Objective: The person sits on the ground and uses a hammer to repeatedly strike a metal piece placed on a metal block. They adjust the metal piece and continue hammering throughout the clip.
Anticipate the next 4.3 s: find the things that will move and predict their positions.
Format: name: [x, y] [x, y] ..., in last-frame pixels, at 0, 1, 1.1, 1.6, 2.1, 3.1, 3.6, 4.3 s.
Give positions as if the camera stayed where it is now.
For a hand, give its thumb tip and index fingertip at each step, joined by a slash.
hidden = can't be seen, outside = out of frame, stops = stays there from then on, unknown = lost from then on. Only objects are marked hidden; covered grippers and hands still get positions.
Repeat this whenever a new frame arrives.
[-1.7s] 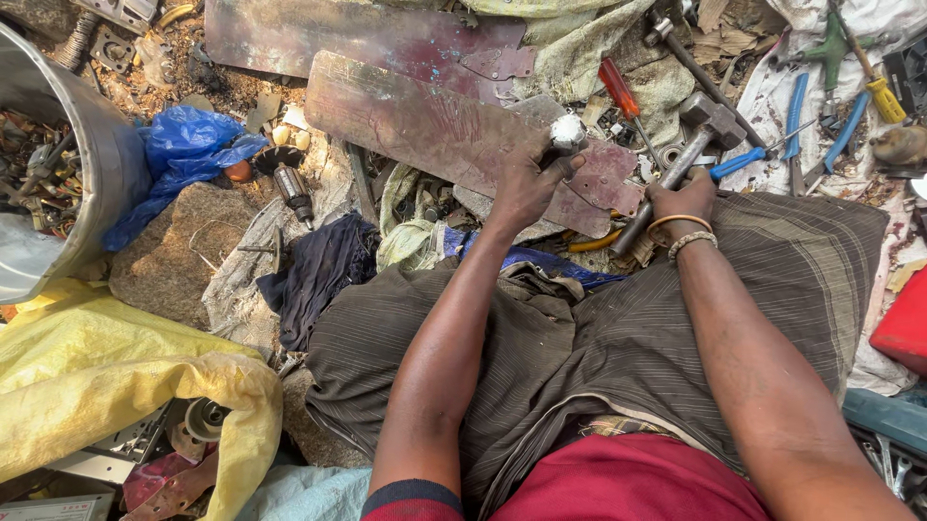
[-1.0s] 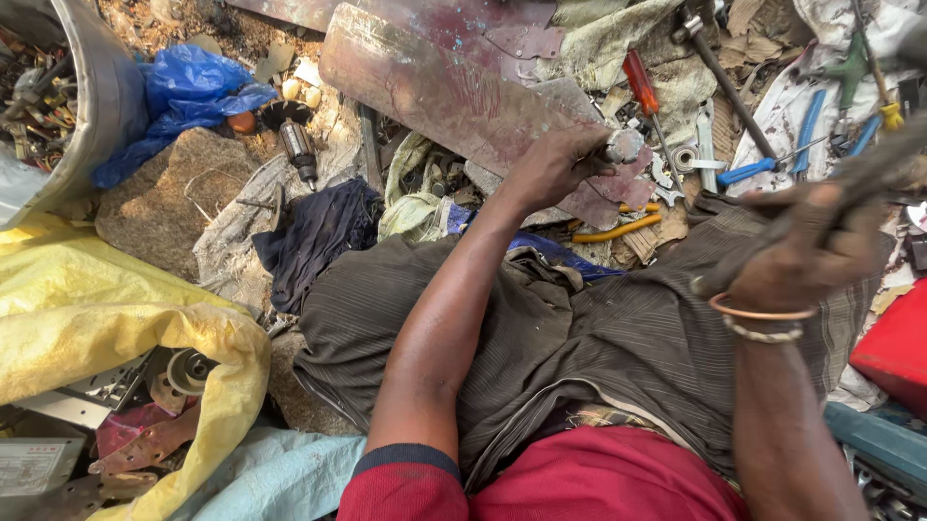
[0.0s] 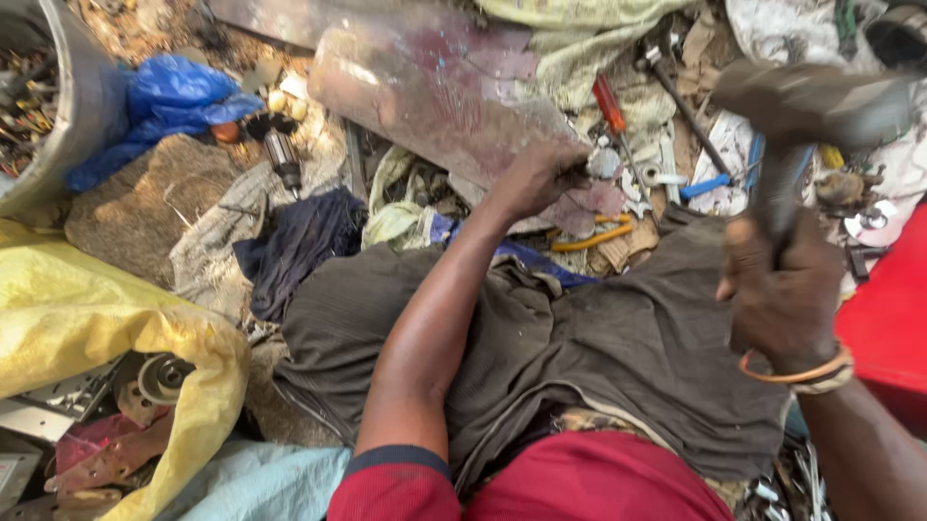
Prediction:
steel hammer: [785, 162] [866, 226] [835, 228] [671, 203] [668, 183] [624, 200] stops
steel chisel: [598, 166] [584, 163] [587, 166] [590, 169] [508, 134] [457, 131] [396, 178] [387, 186]
worn maroon fan blade: [461, 123] [461, 123] [461, 123] [461, 123] [461, 123] [461, 123] [465, 142] [434, 145]
small maroon blade bracket: [598, 200] [598, 200] [598, 200] [598, 200] [598, 200] [598, 200] [582, 198] [556, 193]
left hand: [587, 177]/[588, 163] [577, 181]/[568, 171] [578, 183]/[571, 170] [583, 187]/[574, 171] [531, 143]/[515, 141] [477, 121]/[467, 125] [409, 142]/[391, 155] [396, 147]/[371, 157]
right hand: [739, 241]/[744, 257] [820, 239]/[796, 255] [742, 226]/[722, 241] [652, 251]/[666, 236] [651, 195]/[650, 214] [659, 103]/[662, 101] [585, 210]/[607, 191] [552, 206]/[582, 175]

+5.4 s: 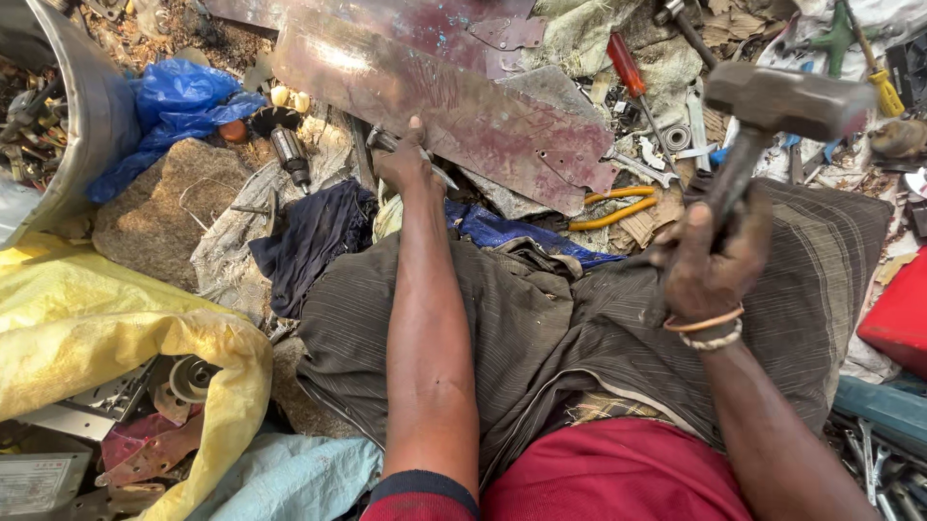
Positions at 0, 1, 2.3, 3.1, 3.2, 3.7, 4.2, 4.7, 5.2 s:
steel hammer: [746, 152] [600, 208] [622, 176] [632, 173] [669, 169] [681, 174] [680, 164] [672, 160] [674, 159]
steel chisel: [410, 156] [415, 152] [580, 118] [602, 127] [609, 134] [619, 138] [606, 131] stops
small maroon blade bracket: [578, 159] [574, 155] hidden hidden [596, 172] stops
left hand: [418, 126]/[392, 128] [422, 113]/[404, 123] [602, 136]/[599, 102] [607, 147]/[612, 120] [611, 149]/[619, 126] [618, 156]/[626, 125] [616, 151]/[613, 130] [612, 153]/[612, 129] [605, 147]/[600, 137]
right hand: [698, 211]/[716, 189] [591, 250]/[601, 251] [605, 210]/[625, 211] [610, 207]/[619, 218] [644, 203]/[650, 216] [672, 228]/[689, 224] [676, 218]/[687, 222] [671, 212]/[686, 228] [667, 217]/[664, 227]

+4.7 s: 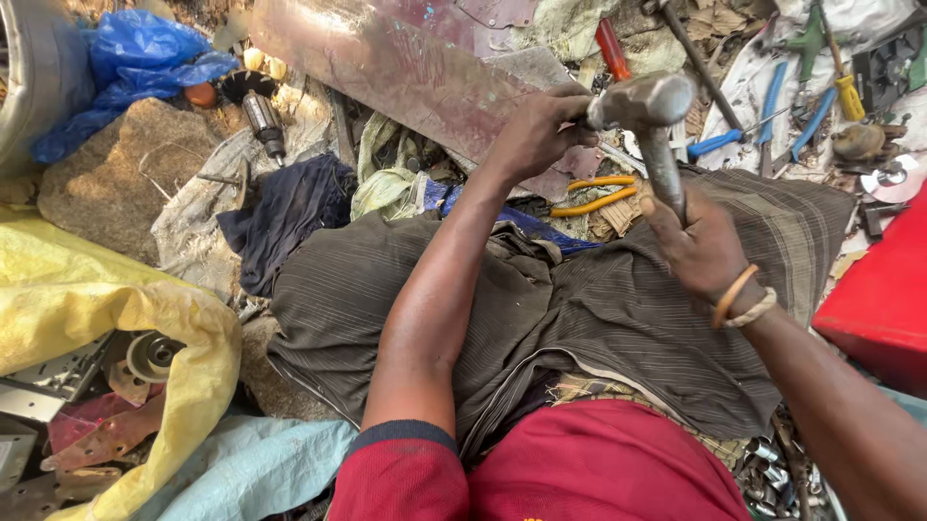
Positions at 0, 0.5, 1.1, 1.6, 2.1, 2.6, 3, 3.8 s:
steel hammer: [653, 148] [655, 146] [620, 182] [606, 171] [613, 156] [617, 156] [690, 172] [575, 208]
steel chisel: [588, 116] [588, 113] [554, 114] [554, 119] [505, 108] [392, 135] [397, 130] [395, 122]
small maroon blade bracket: [578, 161] [578, 161] [578, 161] [573, 145] [562, 135] [562, 135] [573, 142] [561, 128]
left hand: [595, 140]/[596, 115] [588, 134]/[583, 124] [567, 133]/[559, 115] [553, 132]/[548, 103] [505, 107]/[493, 101] [404, 95]/[390, 117] [411, 87]/[395, 111] [406, 94]/[390, 111]
right hand: [652, 198]/[664, 215] [647, 203]/[643, 214] [612, 196]/[608, 211] [583, 158]/[592, 163] [585, 149]/[595, 156] [596, 143]/[599, 158] [668, 207]/[686, 180] [562, 226]/[565, 222]

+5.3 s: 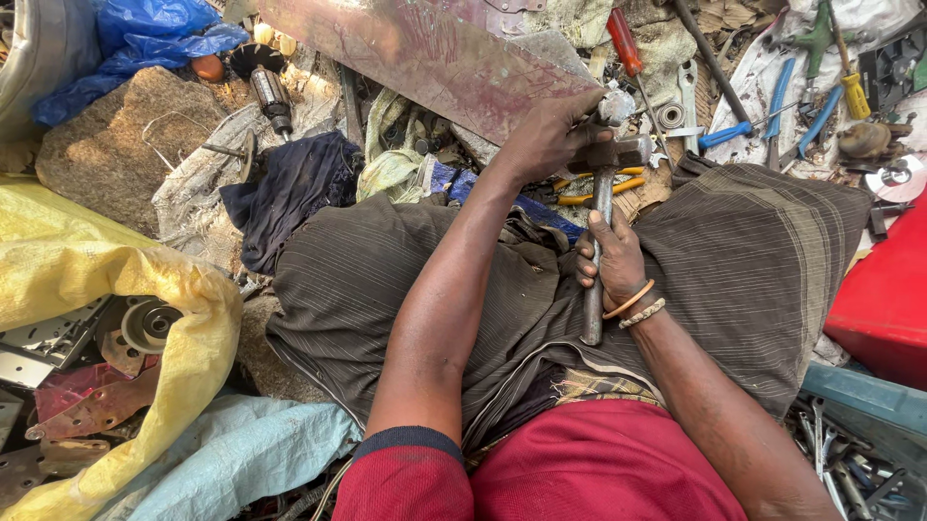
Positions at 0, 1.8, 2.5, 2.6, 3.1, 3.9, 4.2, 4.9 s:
steel hammer: [603, 200] hidden [661, 149] [691, 174] [593, 257] [584, 264] stops
steel chisel: [611, 110] [614, 122] [597, 118] [606, 113] [462, 77] hidden hidden [389, 167]
worn maroon fan blade: [435, 61] [435, 61] [435, 61] [435, 61] [435, 61] [426, 77] [428, 77] [472, 63]
blue-handled screwdriver: [742, 129] [742, 129] [742, 129] [742, 129] [742, 129] [742, 129] [731, 113] [549, 45]
small maroon blade bracket: hidden hidden hidden hidden [573, 137] [562, 151] [567, 161] [580, 158]
left hand: [610, 134]/[613, 102] [612, 140]/[620, 113] [609, 138]/[612, 109] [606, 128]/[609, 101] [483, 84]/[473, 97] [366, 82]/[312, 106] [400, 66]/[351, 93] [426, 28]/[375, 56]

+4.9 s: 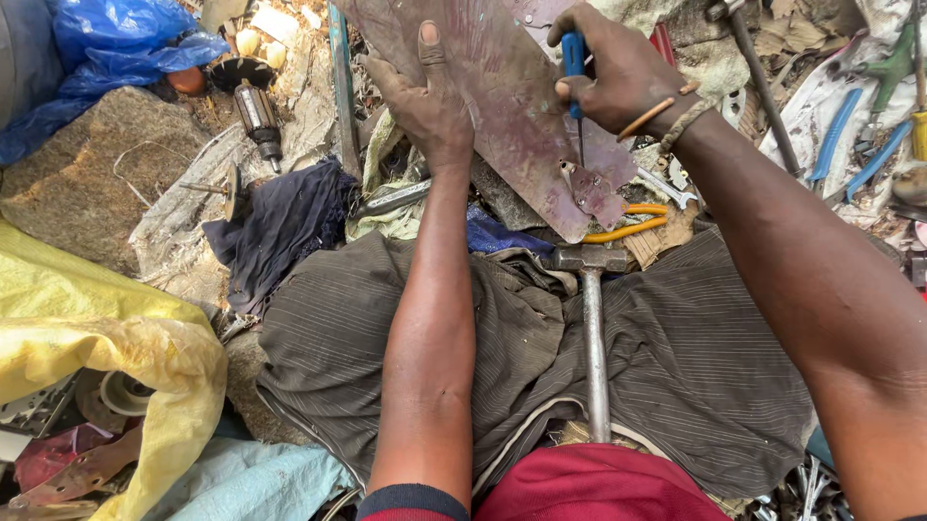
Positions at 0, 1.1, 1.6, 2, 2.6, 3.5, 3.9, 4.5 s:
steel hammer: [592, 311] [592, 311] [592, 311] [592, 311] [592, 311] [592, 311] [589, 304] [700, 266]
worn maroon fan blade: [485, 87] [429, 88] [458, 102] [576, 101] [704, 170] [528, 137] [477, 63] [511, 60]
blue-handled screwdriver: [575, 90] [763, 133] stops
small maroon blade bracket: [598, 194] [658, 159] [43, 509] stops
left hand: [434, 37]/[377, 55] [370, 61]/[378, 74] [392, 45]/[397, 59] [411, 63]/[426, 30] [411, 104]/[400, 63] [431, 108]/[461, 112] [410, 73]/[415, 112] [443, 57]/[445, 93]
right hand: [559, 81]/[561, 37] [647, 158]/[663, 153] [601, 190]/[610, 162] [702, 212]/[702, 187] outside [471, 193]/[466, 148] [565, 329]/[595, 285] [675, 301]/[704, 252]

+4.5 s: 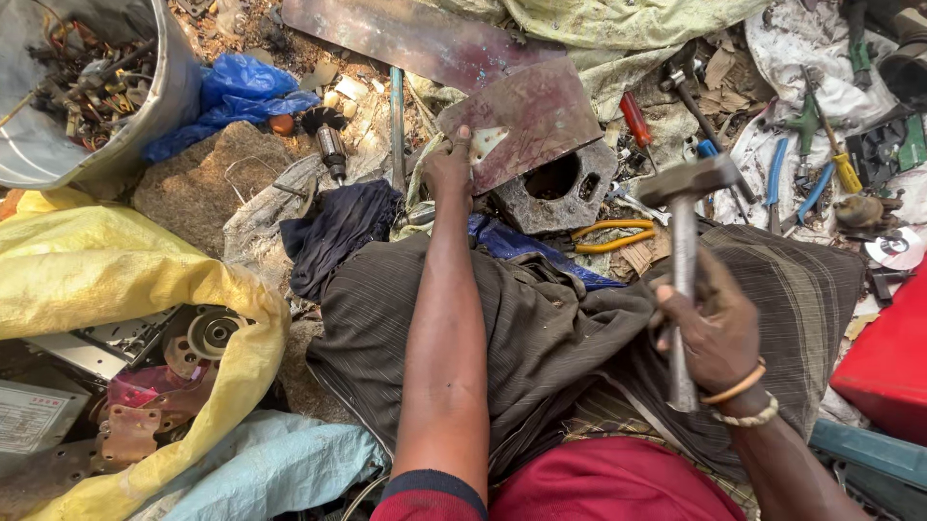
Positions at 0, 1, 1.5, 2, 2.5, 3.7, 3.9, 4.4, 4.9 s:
steel hammer: [684, 246] [693, 76] [624, 146] [683, 176] [681, 181] [679, 182] [679, 182] [677, 194] [651, 187]
worn maroon fan blade: [521, 123] [510, 146] [503, 136] [559, 271] hidden hidden hidden hidden hidden
maroon fan blade with blue specks: [427, 41] [427, 41] [427, 41] [427, 41] [427, 41] [433, 21] [447, 99] [469, 135] [466, 124]
left hand: [468, 127]/[468, 156] [458, 150]/[459, 170] [451, 146]/[449, 171] [519, 195]/[510, 206] outside [417, 89]/[415, 90] [410, 117]/[423, 117] [459, 148]/[443, 151] [465, 151]/[438, 153]
right hand: [670, 289]/[689, 251] [652, 142]/[630, 162] [622, 192]/[618, 224] [658, 190]/[658, 198] [650, 199]/[647, 205] [568, 98]/[581, 80] [587, 157]/[590, 150] [640, 227]/[663, 220] [620, 254]/[624, 239]

